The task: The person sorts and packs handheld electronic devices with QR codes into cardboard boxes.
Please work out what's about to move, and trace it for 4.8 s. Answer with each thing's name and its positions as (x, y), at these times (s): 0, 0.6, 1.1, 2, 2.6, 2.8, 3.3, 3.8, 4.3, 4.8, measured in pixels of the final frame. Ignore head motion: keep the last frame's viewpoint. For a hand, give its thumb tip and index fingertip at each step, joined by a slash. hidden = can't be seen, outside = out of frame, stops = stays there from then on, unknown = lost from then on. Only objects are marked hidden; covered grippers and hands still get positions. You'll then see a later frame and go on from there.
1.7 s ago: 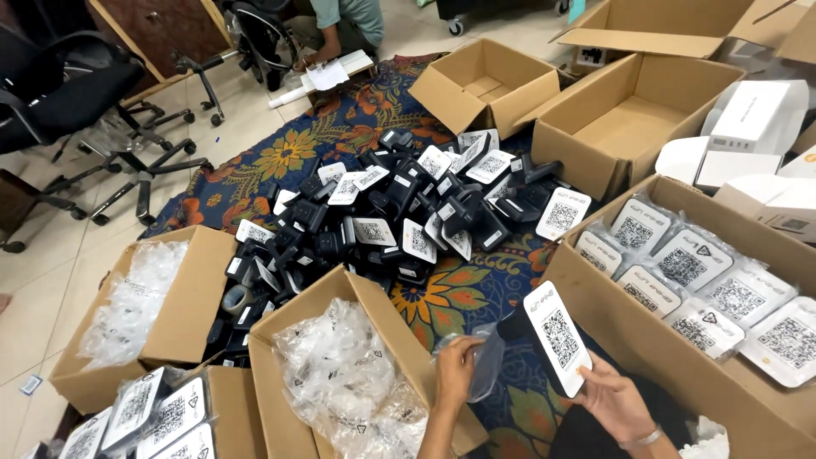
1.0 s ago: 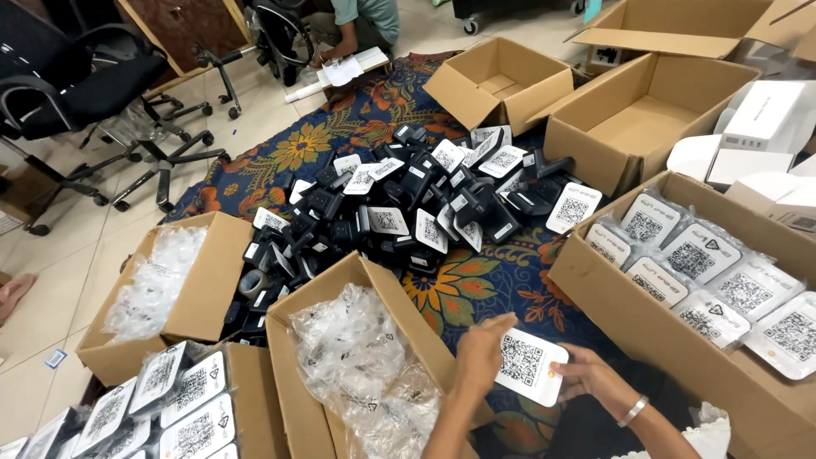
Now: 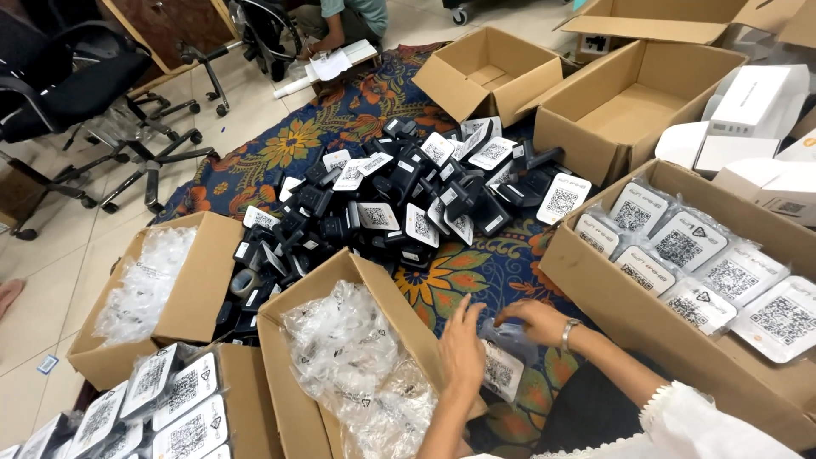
black device with white QR code face: (500, 371) (497, 365) (492, 367) (497, 375) (556, 303) (671, 270) (696, 299) (685, 306) (688, 297) (688, 297)
clear plastic bag: (505, 356) (498, 344) (492, 352) (497, 372) (557, 300) (671, 269) (696, 297) (685, 305) (688, 296) (688, 296)
left hand: (467, 335)/(477, 306) (439, 295)/(443, 284) (468, 317)/(479, 316) (496, 360)/(487, 339) (532, 313)/(528, 301) (638, 284)/(624, 259) (672, 297)/(662, 258) (655, 295)/(665, 272) (442, 315)/(435, 293) (386, 388)/(389, 378)
right hand: (529, 329)/(499, 324) (560, 301)/(556, 289) (517, 343)/(508, 329) (496, 336)/(489, 341) (575, 319)/(583, 293) (685, 298)/(690, 265) (699, 320)/(720, 281) (691, 332)/(709, 294) (471, 345)/(467, 322) (433, 426)/(416, 411)

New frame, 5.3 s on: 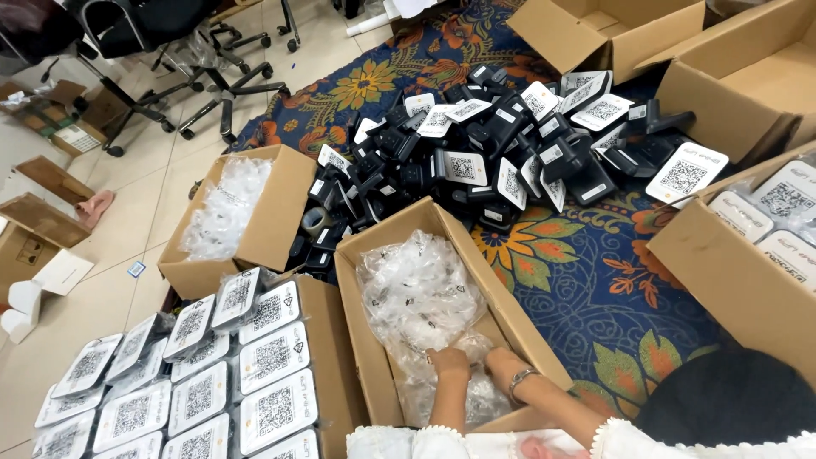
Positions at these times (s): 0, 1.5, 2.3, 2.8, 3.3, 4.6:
clear plastic bag: (462, 361) (483, 300) (494, 305) (512, 297) (514, 302) (527, 290)
left hand: (463, 365)/(459, 360) (439, 288)/(448, 290) (432, 292)/(433, 291) (456, 295)/(456, 301) (457, 294)/(462, 295) (469, 297)/(448, 286)
right hand: (499, 376)/(491, 373) (543, 311)/(531, 322) (548, 316)/(540, 319) (580, 295)/(555, 287) (570, 313)/(517, 297) (570, 290)/(522, 267)

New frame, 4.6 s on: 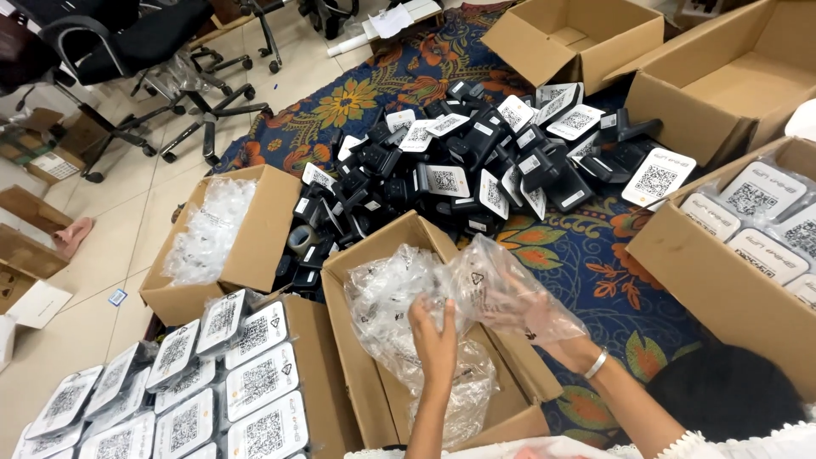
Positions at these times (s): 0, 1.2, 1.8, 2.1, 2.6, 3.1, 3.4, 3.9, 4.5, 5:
black device with white QR code face: (493, 195) (493, 195) (493, 195) (493, 195) (486, 183) (536, 253) (583, 290) (582, 313) (588, 270) (564, 295)
clear plastic bag: (506, 293) (485, 311) (481, 290) (464, 276) (457, 281) (453, 276) (462, 281) (478, 277) (537, 314) (514, 288)
black device with white QR code face: hidden hidden hidden hidden hidden (522, 280) (537, 308) stops
left hand: (451, 304)/(431, 294) (424, 294)/(404, 295) (505, 286)/(503, 270) (479, 271)/(477, 258) (474, 269)/(469, 265) (476, 269)/(472, 257) (485, 279)/(485, 266) (503, 304)/(513, 289) (538, 304)/(534, 269) (503, 288)/(529, 244)
right hand: (544, 290)/(500, 271) (531, 303)/(523, 270) (557, 274)/(529, 264) (519, 248)/(515, 245) (464, 196)/(492, 182) (543, 285)/(546, 253) (590, 325)/(587, 289) (597, 322)/(589, 324) (620, 293)/(596, 277) (592, 305)/(583, 292)

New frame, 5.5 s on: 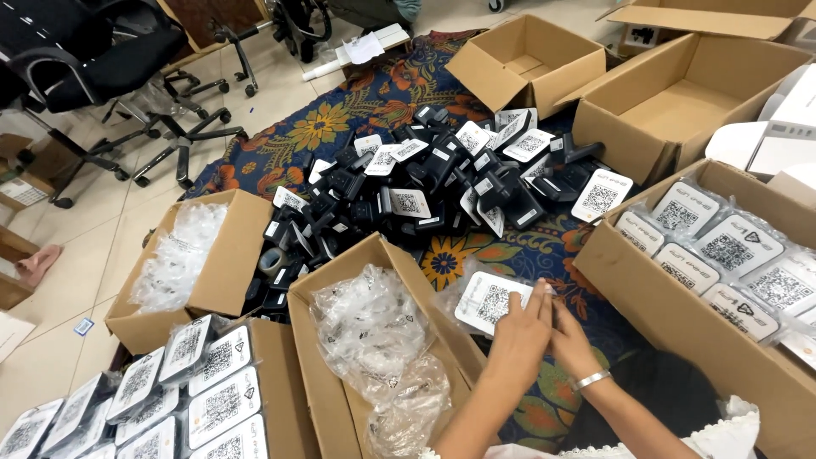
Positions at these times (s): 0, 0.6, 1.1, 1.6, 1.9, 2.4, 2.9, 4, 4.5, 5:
black device with white QR code face: (495, 306) (530, 322) (541, 327) (558, 364) (547, 373) (543, 368) (542, 363) (538, 370) (563, 289) (788, 268)
clear plastic bag: (479, 303) (544, 317) (564, 324) (563, 349) (547, 357) (543, 349) (538, 336) (539, 368) (567, 288) (791, 266)
left hand: (529, 333)/(543, 286) (582, 333)/(588, 284) (495, 288)/(515, 295) (520, 352)/(546, 364) (516, 357)/(498, 330) (510, 310)/(509, 303) (506, 323)/(483, 301) (541, 361)/(534, 330) (530, 298)/(529, 290) (717, 290)/(695, 254)
right hand: (537, 320)/(538, 295) (570, 328)/(566, 318) (585, 329)/(570, 310) (562, 342)/(550, 325) (537, 351)/(536, 344) (585, 333)/(568, 324) (566, 320)/(569, 295) (532, 335)/(528, 336) (579, 308)/(568, 295) (772, 295)/(787, 271)

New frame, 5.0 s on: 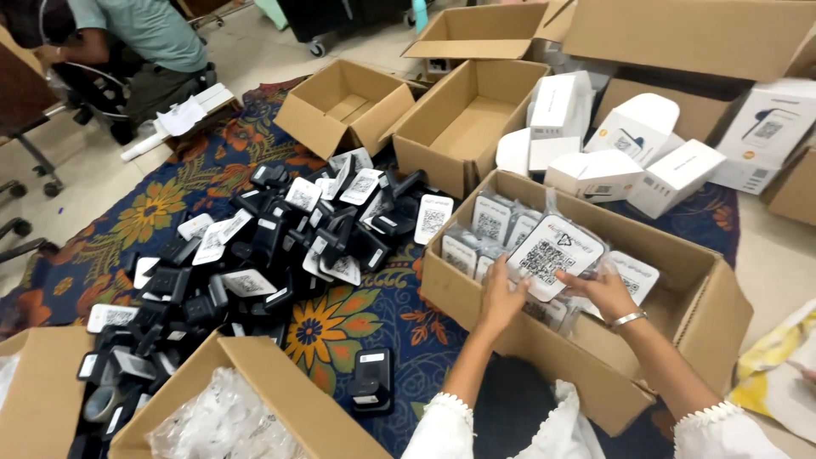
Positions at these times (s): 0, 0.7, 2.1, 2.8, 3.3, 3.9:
black device with white QR code face: (555, 258) (573, 255) hidden (510, 286) stops
clear plastic bag: (556, 255) (573, 254) hidden (509, 285) stops
clear plastic bag: hidden hidden outside outside (306, 400) (291, 390)
left hand: (528, 282)/(506, 255) (569, 298)/(562, 266) (287, 440)/(290, 435) (298, 430)/(300, 434) (295, 400)/(303, 395) (261, 411)/(272, 396)
right hand: (560, 276)/(566, 251) (575, 279)/(592, 237) outside/(351, 457) outside/(281, 456) (326, 369)/(318, 351) (335, 385)/(331, 399)

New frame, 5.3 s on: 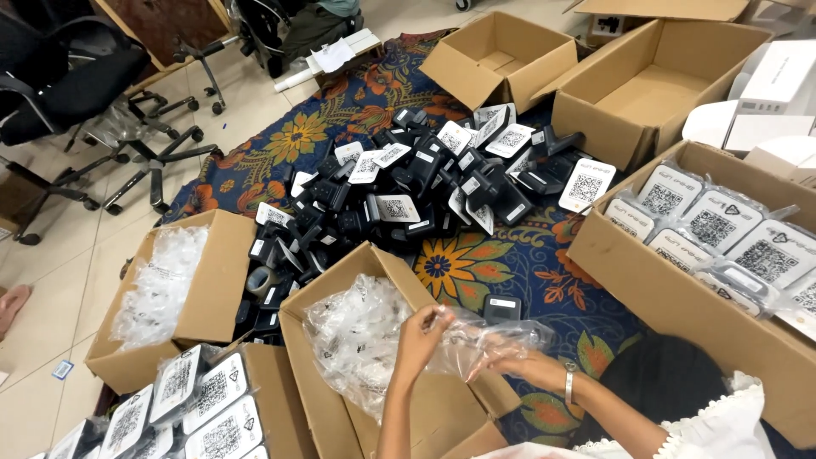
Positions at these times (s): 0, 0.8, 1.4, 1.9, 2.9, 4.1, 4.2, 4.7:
black device with white QR code face: (502, 314) (502, 314) (502, 314) (502, 314) (482, 317) (556, 312) (553, 294) (494, 330)
clear plastic bag: (487, 344) (455, 344) (455, 325) (431, 317) (436, 307) (430, 316) (429, 317) (433, 324)
left hand: (449, 316)/(450, 311) (384, 304)/(392, 312) (431, 305)/(397, 296) (446, 329)/(449, 315) (436, 330)/(442, 307) (421, 345)/(433, 325) (423, 337)/(431, 310) (423, 315)/(430, 285)
right hand: (496, 368)/(482, 373) (528, 303)/(478, 327) (510, 298)/(485, 283) (524, 303)/(515, 323) (518, 352)/(491, 307) (557, 309)/(569, 299) (561, 294)/(569, 285) (510, 310)/(493, 308)

